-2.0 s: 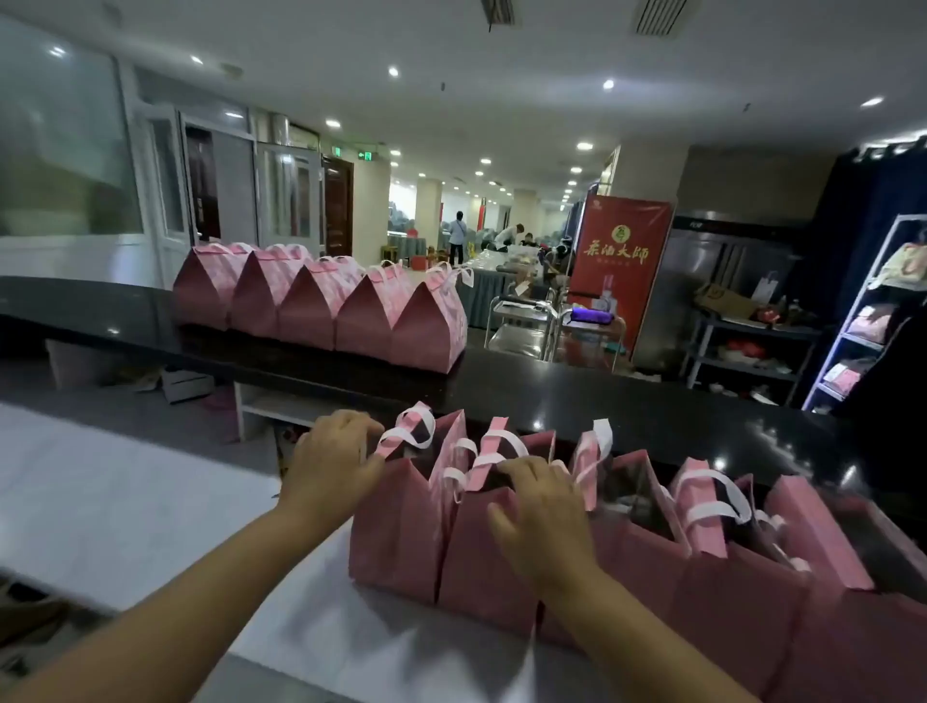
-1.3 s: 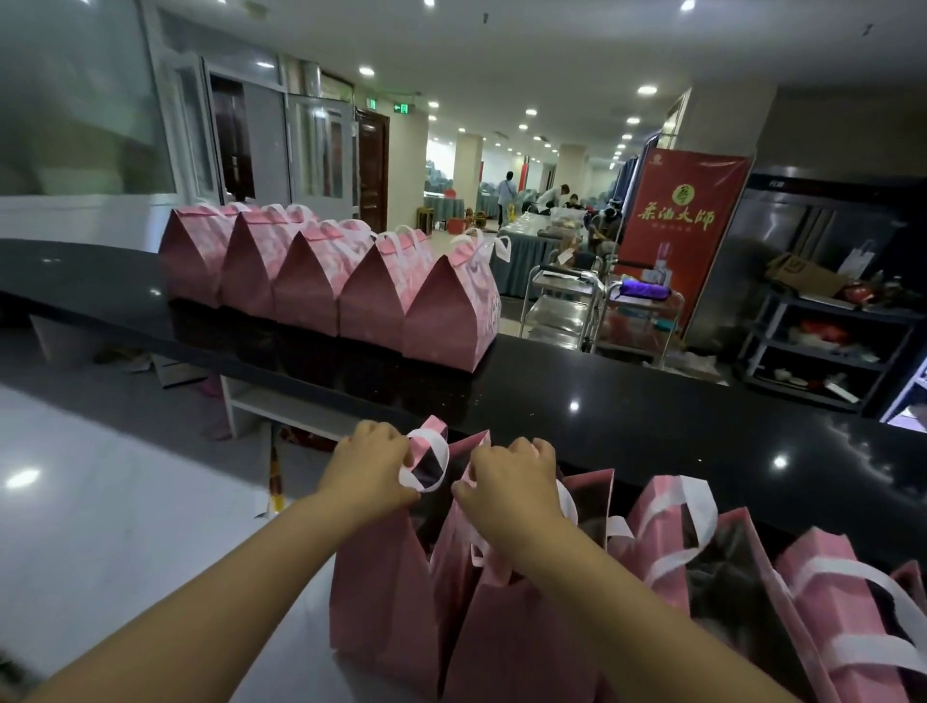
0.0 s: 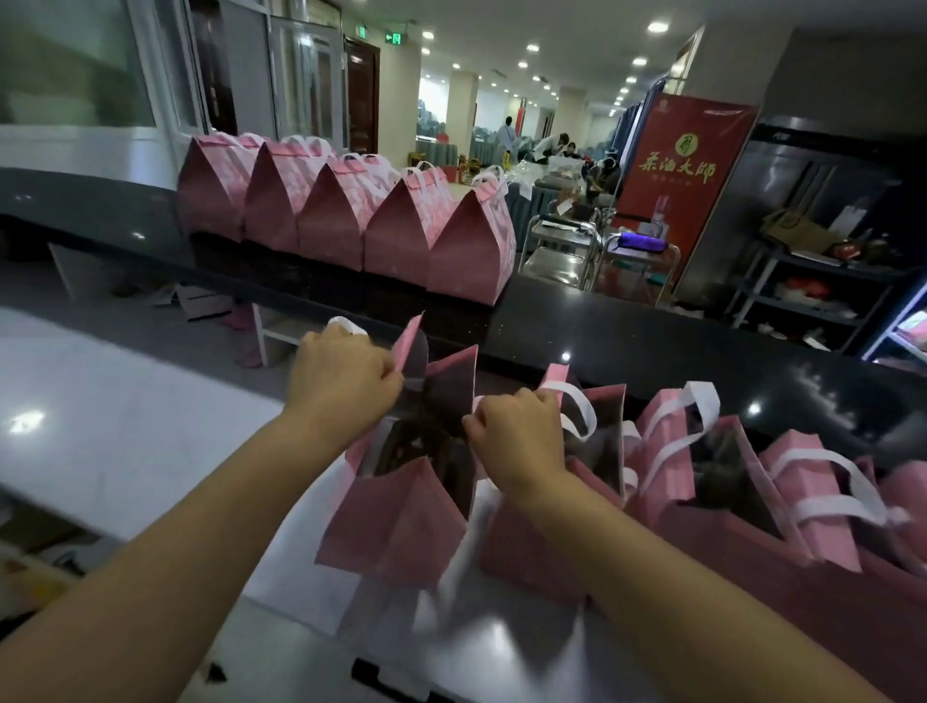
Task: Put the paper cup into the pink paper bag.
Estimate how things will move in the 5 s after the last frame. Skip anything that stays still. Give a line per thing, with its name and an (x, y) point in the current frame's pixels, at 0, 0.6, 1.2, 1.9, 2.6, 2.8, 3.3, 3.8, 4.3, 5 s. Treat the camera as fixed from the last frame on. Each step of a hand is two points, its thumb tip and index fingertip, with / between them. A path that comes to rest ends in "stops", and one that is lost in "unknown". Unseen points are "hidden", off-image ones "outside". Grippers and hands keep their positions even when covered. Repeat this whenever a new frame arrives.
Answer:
pink paper bag with white handles: (406, 478) outside outside outside outside outside outside outside outside outside
left hand: (394, 364)/(384, 374) (487, 618)/(462, 672) outside outside outside outside outside outside outside outside
right hand: (466, 408)/(483, 429) (574, 657)/(602, 693) outside outside outside outside outside outside outside outside

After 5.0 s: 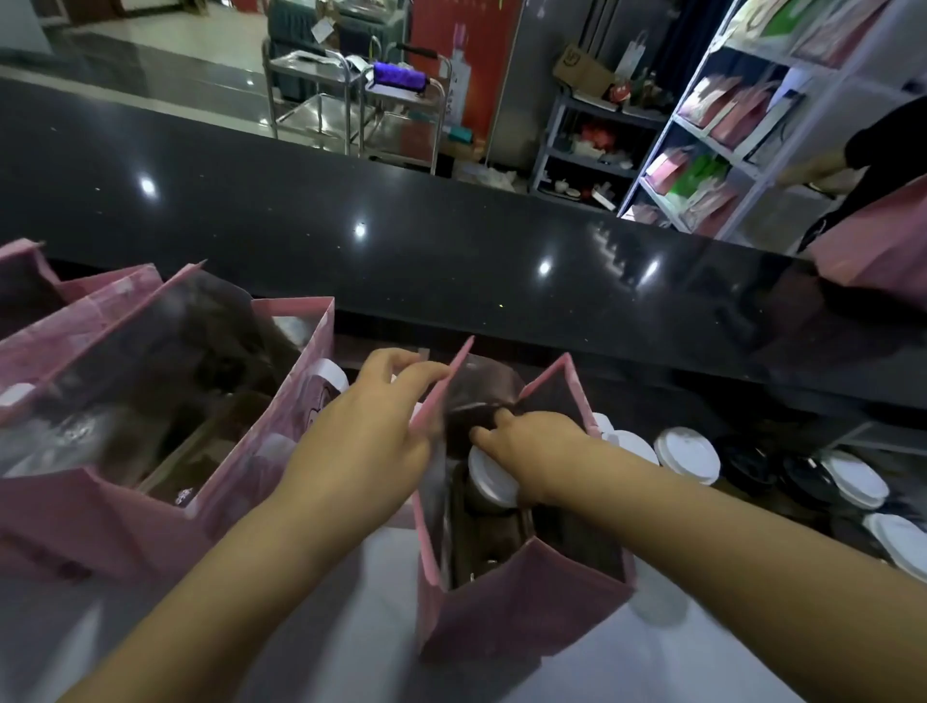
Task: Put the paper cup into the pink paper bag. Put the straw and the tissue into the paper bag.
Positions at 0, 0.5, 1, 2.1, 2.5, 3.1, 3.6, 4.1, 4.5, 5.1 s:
pink paper bag with white handles: (514, 544) (510, 541) (522, 549) (534, 588) (521, 645) (520, 584) (511, 550) (499, 546) (512, 568) (651, 524)
paper cup with white lid: (494, 478) (475, 488) (491, 465) stops
paper cup with white lid: (601, 425) (601, 425) hidden (580, 341) (509, 482) (470, 556) (465, 525) (445, 518) hidden hidden
left hand: (442, 405)/(453, 351) (437, 395)/(463, 392) (498, 456)/(478, 430) (545, 638)/(495, 478) (522, 664)/(482, 446) (494, 654)/(451, 428) (496, 571)/(456, 388) (490, 543)/(476, 391) (577, 513)/(572, 427) (926, 562)/(902, 532)
right hand: (513, 487)/(470, 429) (492, 494)/(453, 437) (560, 375)/(564, 380) (625, 395)/(615, 283) (561, 549)/(497, 425) (508, 575)/(449, 503) (491, 537)/(460, 484) (452, 525)/(431, 488) (543, 455)/(526, 434) (925, 573)/(904, 559)

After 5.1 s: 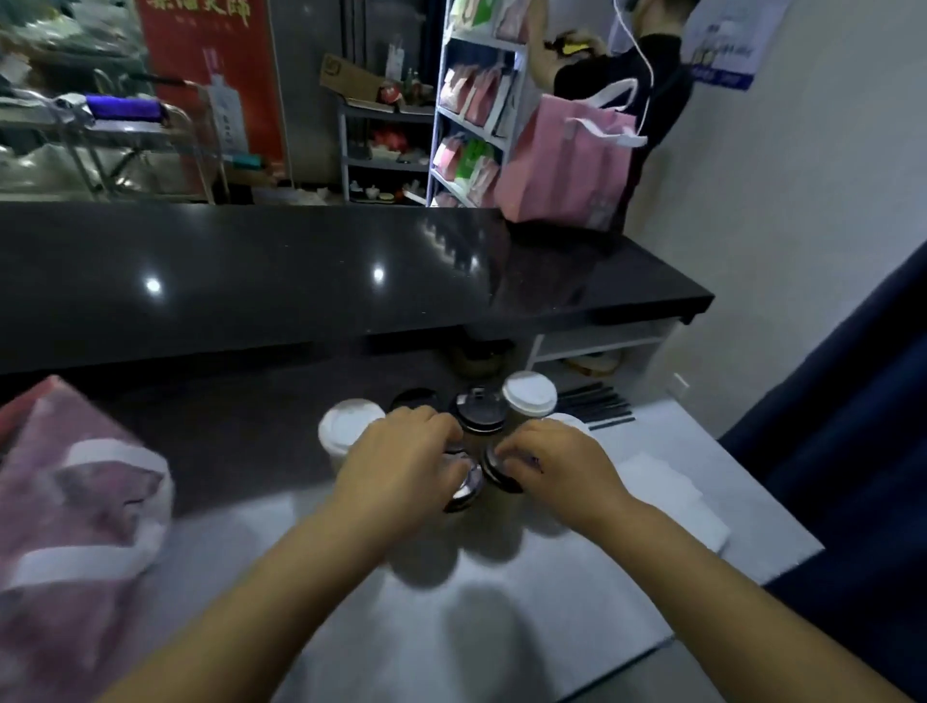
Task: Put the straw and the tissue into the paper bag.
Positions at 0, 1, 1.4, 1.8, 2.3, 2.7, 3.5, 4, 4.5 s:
pink paper bag with white handles: (72, 544) (72, 544) (72, 544) (72, 544) (72, 544) outside outside (77, 564) (77, 564)
black wrapped straws: hidden (600, 433) (600, 435) (585, 360) (242, 348) outside outside outside outside
left hand: (468, 454)/(462, 432) (589, 388)/(582, 376) (596, 381)/(589, 373) (585, 362)/(568, 324) (244, 348)/(214, 318) outside outside (156, 410)/(158, 398) (540, 444)/(533, 441)
right hand: (509, 461)/(498, 454) (614, 432)/(601, 422) (611, 426)/(608, 423) (597, 369)/(598, 369) (291, 380)/(293, 360) outside outside (218, 393)/(195, 398) (613, 442)/(593, 441)

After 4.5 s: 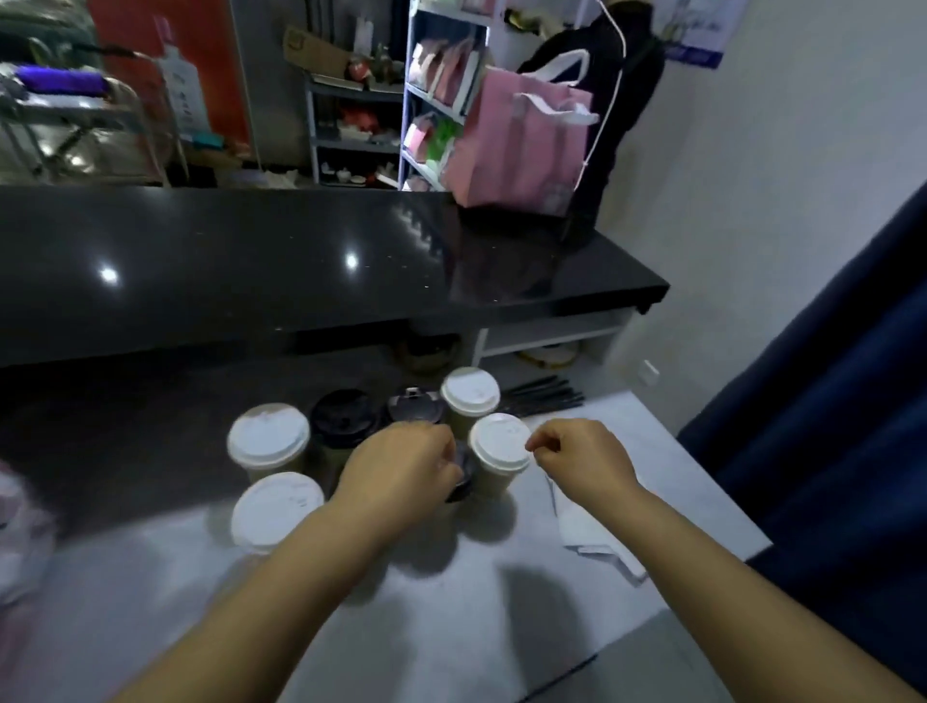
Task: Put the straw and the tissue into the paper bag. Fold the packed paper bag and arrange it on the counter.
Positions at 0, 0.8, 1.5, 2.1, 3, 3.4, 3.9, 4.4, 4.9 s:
pink paper bag with white handles: (22, 558) hidden hidden hidden outside outside outside outside outside
white tissue: (597, 525) (615, 500) (628, 507) (650, 454) outside outside outside outside hidden
left hand: (454, 457)/(450, 452) (588, 501)/(586, 489) (598, 509)/(618, 466) (626, 440)/(620, 432) outside outside outside outside outside
right hand: (545, 448)/(525, 447) (623, 497)/(609, 487) (649, 556)/(634, 516) (642, 460)/(637, 436) outside outside outside outside outside

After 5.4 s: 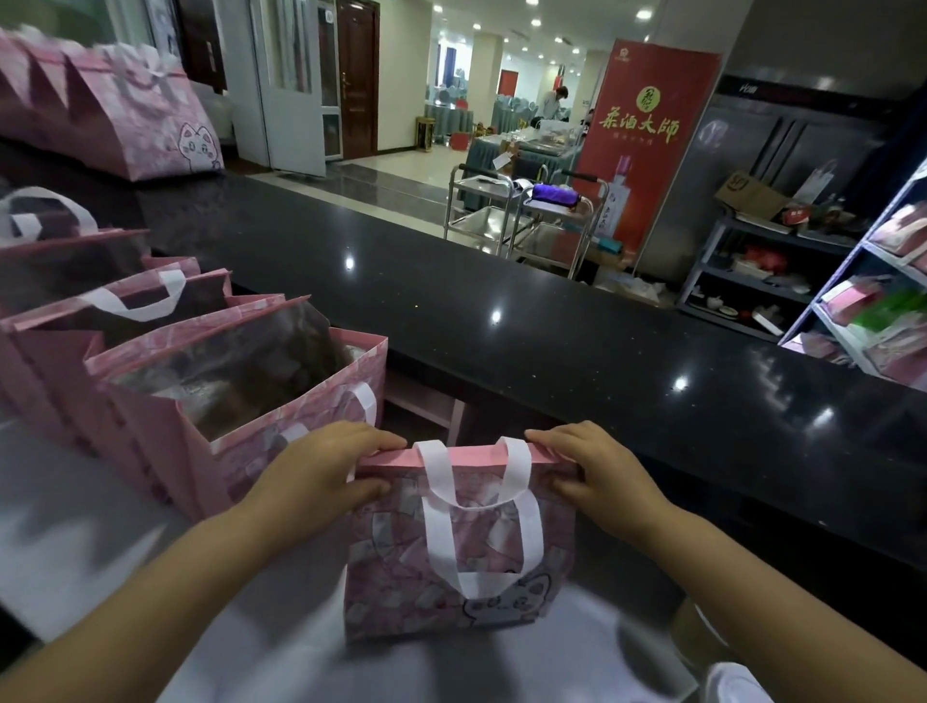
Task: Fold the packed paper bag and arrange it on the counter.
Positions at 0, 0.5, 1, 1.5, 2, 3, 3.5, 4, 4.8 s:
pink paper bag with white handles: (461, 539) (462, 536) (463, 535) (459, 548) (458, 556) (428, 577) (424, 632) (455, 645) outside
left hand: (383, 484)/(403, 438) (379, 489)/(401, 443) (414, 471)/(390, 462) (469, 466)/(454, 449) (471, 474)/(449, 456) (415, 490)/(401, 483) (408, 542)/(421, 531) outside/(382, 630) outside
right hand: (543, 477)/(523, 426) (552, 472)/(539, 434) (547, 466)/(541, 441) (531, 471)/(529, 467) (489, 482)/(484, 469) (530, 476)/(518, 471) (531, 543)/(527, 509) outside/(508, 651) outside

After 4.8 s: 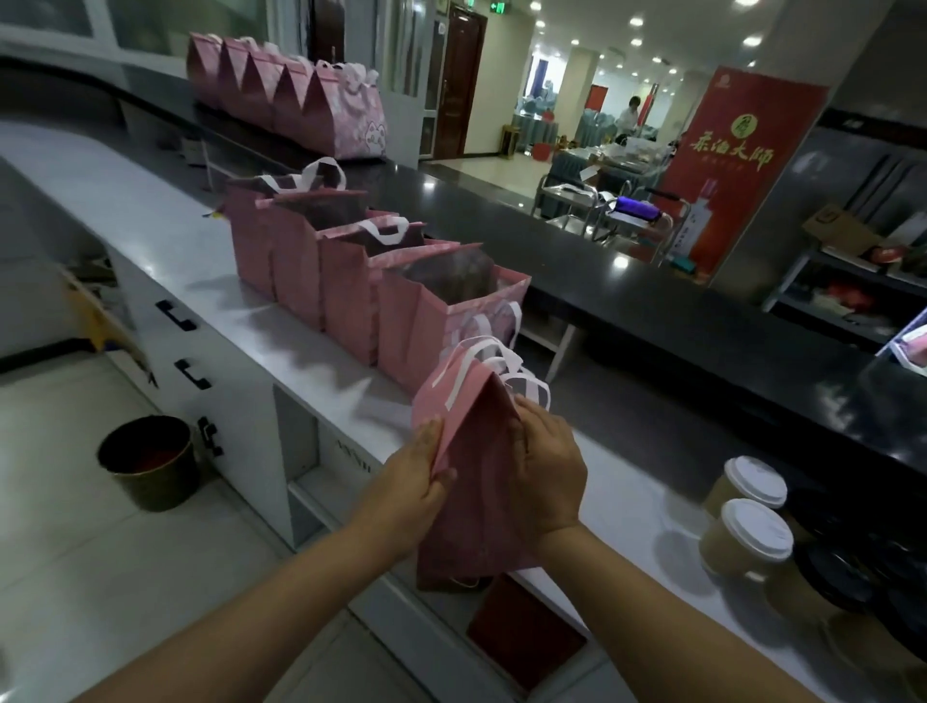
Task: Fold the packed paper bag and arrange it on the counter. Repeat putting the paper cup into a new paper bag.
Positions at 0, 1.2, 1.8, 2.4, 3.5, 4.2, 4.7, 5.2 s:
pink paper bag with white handles: (471, 464) (93, 193) (208, 86) (312, 112) (344, 112) stops
pink paper bag with white handles: (261, 232) (261, 232) (261, 232) (261, 232) (261, 232) (273, 213) (258, 216) (200, 197)
left hand: (454, 460)/(440, 402) (49, 211)/(48, 186) (176, 99)/(187, 94) (290, 135)/(303, 125) (313, 137)/(311, 104) (272, 178)/(292, 171) (265, 168)/(260, 168) (202, 134)/(182, 139)
right hand: (510, 419)/(508, 401) (121, 164)/(128, 155) (225, 63)/(236, 62) (328, 92)/(334, 86) (354, 118)/(370, 102) (295, 163)/(301, 171) (285, 184)/(290, 184) (234, 165)/(236, 176)

